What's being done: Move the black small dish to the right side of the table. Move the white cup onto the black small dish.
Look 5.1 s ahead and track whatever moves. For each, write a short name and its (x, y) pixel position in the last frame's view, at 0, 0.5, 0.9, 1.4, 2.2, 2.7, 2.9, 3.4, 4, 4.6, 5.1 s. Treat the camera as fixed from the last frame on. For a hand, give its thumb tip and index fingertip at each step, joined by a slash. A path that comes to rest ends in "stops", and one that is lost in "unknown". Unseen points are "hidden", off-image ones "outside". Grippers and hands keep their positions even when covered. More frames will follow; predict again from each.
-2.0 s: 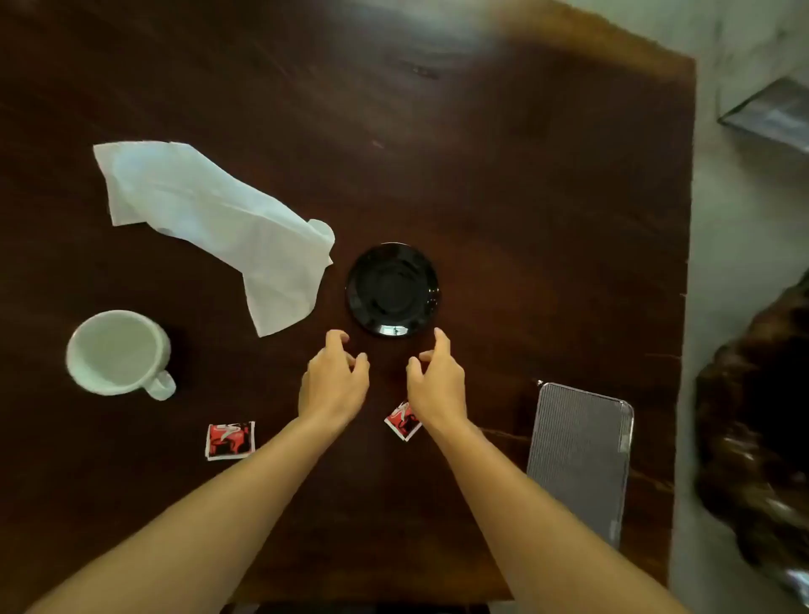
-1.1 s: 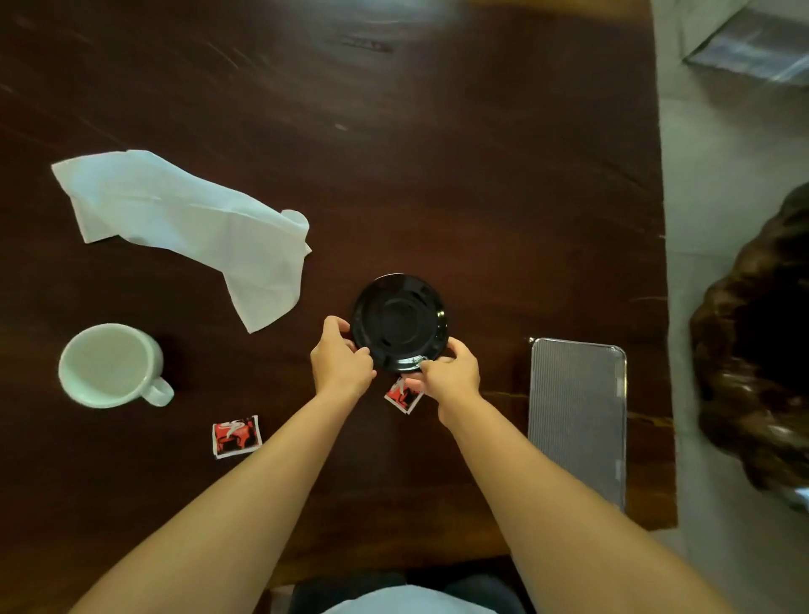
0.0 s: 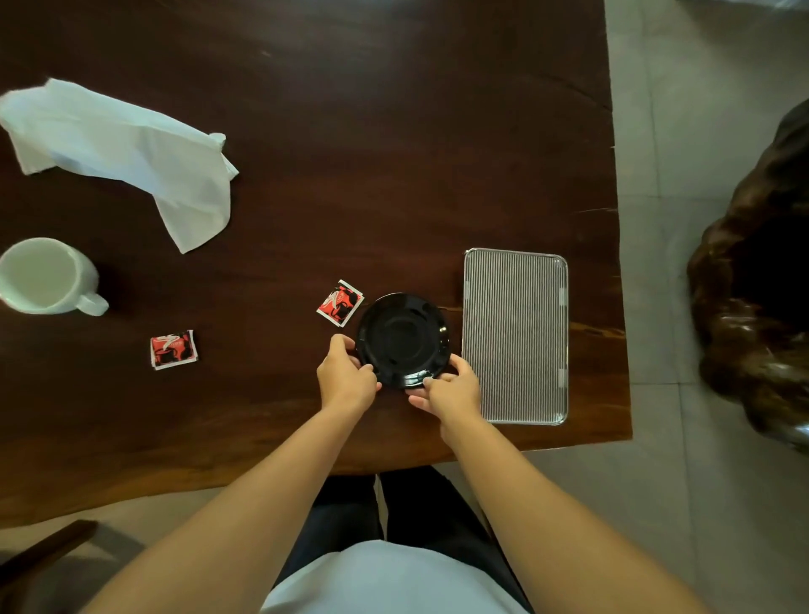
white cup: (46, 276) (46, 276) (46, 276) (46, 276) (42, 274) (56, 295) (114, 283) (359, 286) (404, 324) (411, 333) (410, 337)
left hand: (367, 367)/(357, 344) (375, 370)/(351, 341) (334, 380)/(324, 367) (154, 375)/(162, 365) (49, 321)/outside (80, 311)/(19, 269) (140, 306)/(86, 252) (378, 313)/(333, 244) (416, 342)/(395, 293) (410, 355)/(392, 298) (378, 361)/(373, 290)
right hand: (429, 381)/(448, 355) (433, 388)/(450, 360) (406, 361)/(399, 350) (214, 349)/(211, 334) (77, 296)/(81, 222) (71, 327)/(81, 280) (127, 320)/(141, 267) (353, 326)/(375, 272) (394, 344)/(424, 307) (403, 352)/(430, 314) (422, 354)/(459, 303)

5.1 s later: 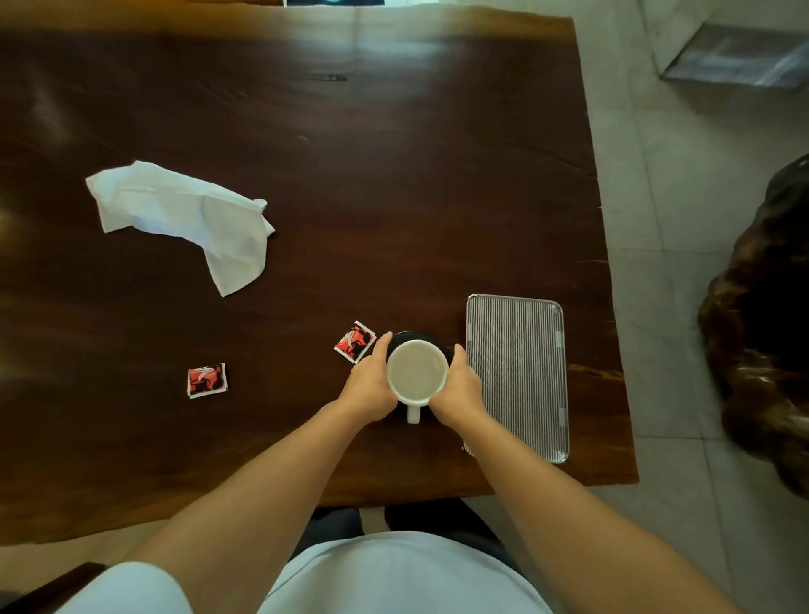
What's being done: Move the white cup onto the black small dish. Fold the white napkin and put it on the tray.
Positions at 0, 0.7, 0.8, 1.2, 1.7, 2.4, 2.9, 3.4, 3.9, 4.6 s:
white napkin: (190, 214) (190, 214) (190, 214) (190, 214) (181, 209) (185, 235) (119, 121) (126, 26) (171, 292) (193, 315)
left hand: (388, 394)/(385, 330) (278, 352)/(284, 350) (255, 349)/(264, 347) (207, 307)/(220, 303) (233, 235)/(253, 216) (145, 195)/(117, 191) outside outside (104, 387)/(60, 371) (117, 471)/(125, 440)
right hand: (428, 388)/(461, 342) (325, 335)/(327, 325) (301, 331)/(303, 324) (255, 277)/(268, 272) (249, 244)/(266, 240) (191, 204)/(204, 202) outside outside (297, 328)/(287, 331) (302, 317)/(296, 323)

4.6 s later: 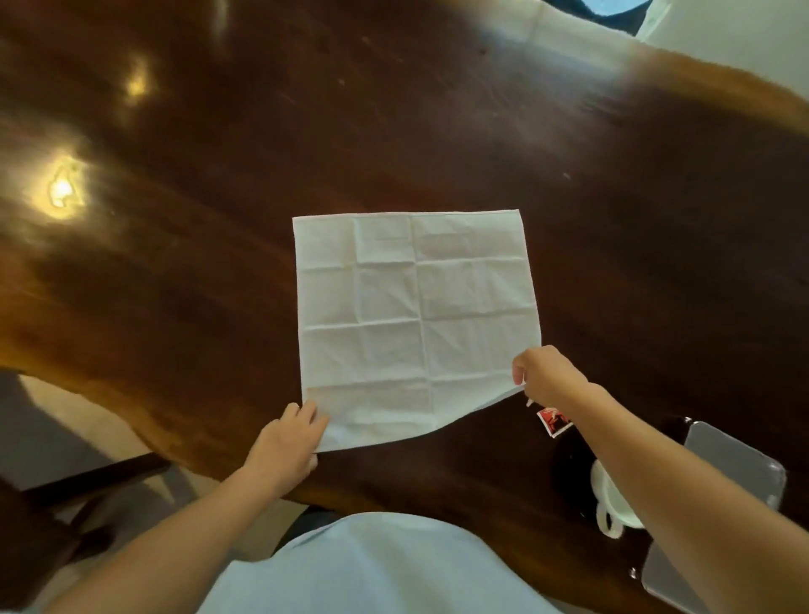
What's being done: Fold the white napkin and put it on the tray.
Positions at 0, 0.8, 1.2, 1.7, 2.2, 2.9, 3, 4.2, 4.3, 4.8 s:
white napkin: (415, 323) (415, 267) (414, 271) (415, 271) (421, 304) (363, 336) (363, 336) (365, 346) (367, 346) (346, 352)
left hand: (313, 450)/(321, 420) (292, 225)/(289, 231) (297, 215)/(295, 223) (301, 295)/(296, 297) (317, 372)/(301, 367) (325, 405)/(326, 396) (314, 399)/(318, 396) (318, 371)/(300, 345) (317, 372)/(299, 349) (268, 340)/(285, 352)
right hand: (539, 382)/(521, 379) (533, 195)/(529, 198) (518, 206)/(516, 205) (523, 279)/(540, 269) (534, 324)/(543, 313) (322, 409)/(317, 405) (337, 414)/(330, 417) (423, 326)/(401, 304) (422, 324)/(405, 306) (421, 287)/(413, 302)

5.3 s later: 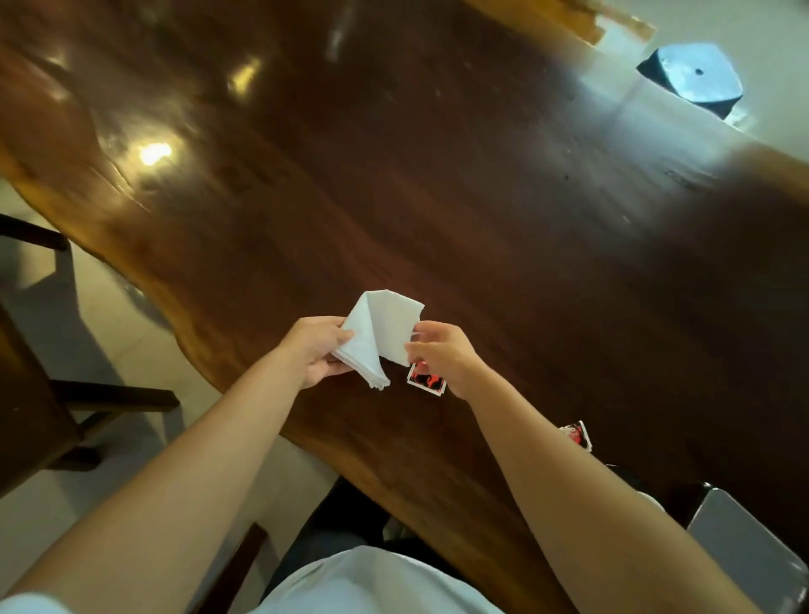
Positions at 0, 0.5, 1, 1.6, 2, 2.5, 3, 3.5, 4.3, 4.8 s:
white napkin: (379, 333) (331, 354) (339, 343) (349, 308) (349, 320) (344, 334) (340, 339) (390, 351) (655, 581) outside
left hand: (352, 336)/(354, 328) (286, 352)/(280, 342) (326, 288)/(336, 326) (348, 306)/(349, 299) (340, 298)/(338, 306) (321, 325)/(324, 312) (312, 321)/(309, 313) (385, 287)/(370, 311) (706, 534)/(652, 546) (755, 579)/(728, 572)
right hand: (405, 347)/(404, 331) (349, 377)/(334, 372) (363, 321)/(366, 307) (372, 292)/(386, 304) (362, 317)/(363, 325) (374, 353)/(373, 349) (350, 322)/(353, 323) (401, 304)/(393, 330) (773, 598)/outside outside

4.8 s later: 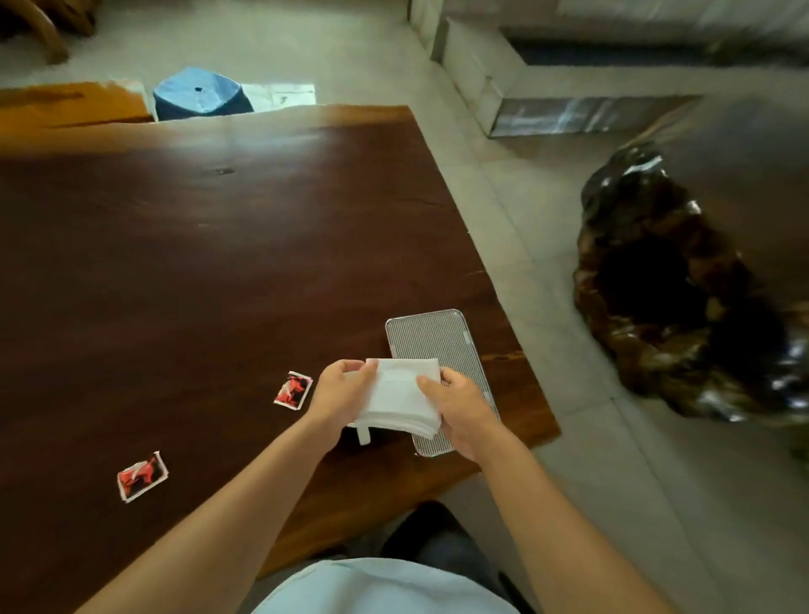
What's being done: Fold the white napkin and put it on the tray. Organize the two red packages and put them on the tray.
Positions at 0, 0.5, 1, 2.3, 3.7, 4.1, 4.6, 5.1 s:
white napkin: (399, 395) (440, 346) stops
red and black packet: (142, 476) (142, 476) (142, 476) (142, 476) (229, 461) (319, 405) (378, 392) (362, 392)
red and black packet: (293, 390) (293, 390) (293, 390) (293, 390) (262, 367) (329, 396) (394, 393) (410, 374)
left hand: (372, 360)/(373, 369) (419, 370)/(434, 351) (427, 361)/(409, 339) (358, 350)/(355, 351) (224, 463)/(232, 447) (321, 401)/(331, 386) (387, 383)/(378, 366) (361, 394)/(358, 398)
right hand: (418, 380)/(414, 378) (471, 372)/(447, 360) (467, 345)/(450, 346) (375, 345)/(369, 344) (266, 361)/(263, 363) (321, 393)/(317, 397) (394, 382)/(379, 382) (418, 374)/(407, 359)

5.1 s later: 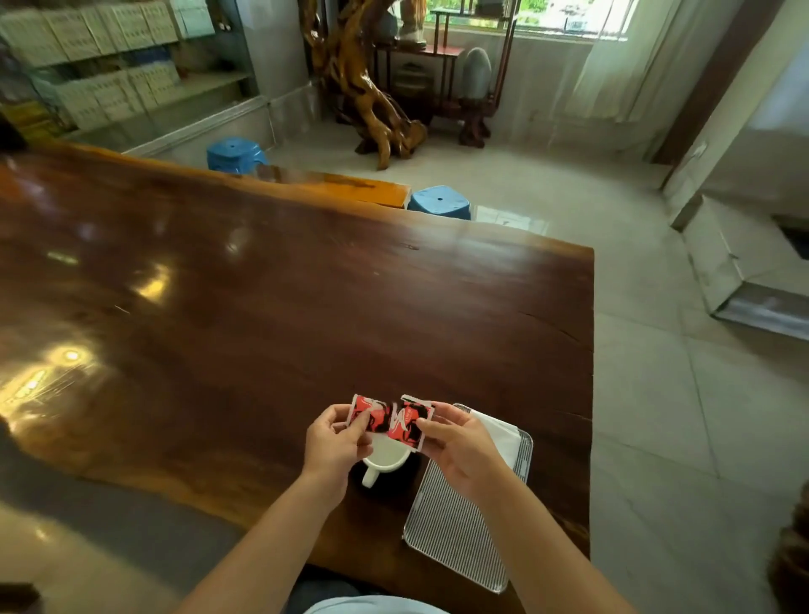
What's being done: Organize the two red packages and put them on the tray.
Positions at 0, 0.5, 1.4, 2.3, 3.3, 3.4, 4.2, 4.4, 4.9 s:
red and black packet: (369, 414) (411, 430) (417, 438) (426, 409) (439, 450) (437, 442) (474, 481) (479, 491) (472, 488)
red and black packet: (410, 422) (425, 433) (425, 441) (441, 427) (444, 446) (441, 435) (510, 493) (507, 508) (494, 510)
left hand: (368, 415)/(364, 417) (402, 425)/(418, 426) (404, 412)/(425, 428) (432, 414)/(443, 409) (440, 439)/(449, 439) (439, 432)/(449, 434) (462, 499)/(464, 462) (465, 504)/(474, 477) (451, 507)/(459, 480)
right hand: (415, 425)/(414, 408) (432, 427)/(435, 421) (450, 432)/(441, 433) (438, 407)/(449, 398) (432, 413)/(422, 398) (433, 420)/(430, 406) (504, 504)/(506, 487) (501, 519)/(509, 498) (500, 519)/(508, 508)

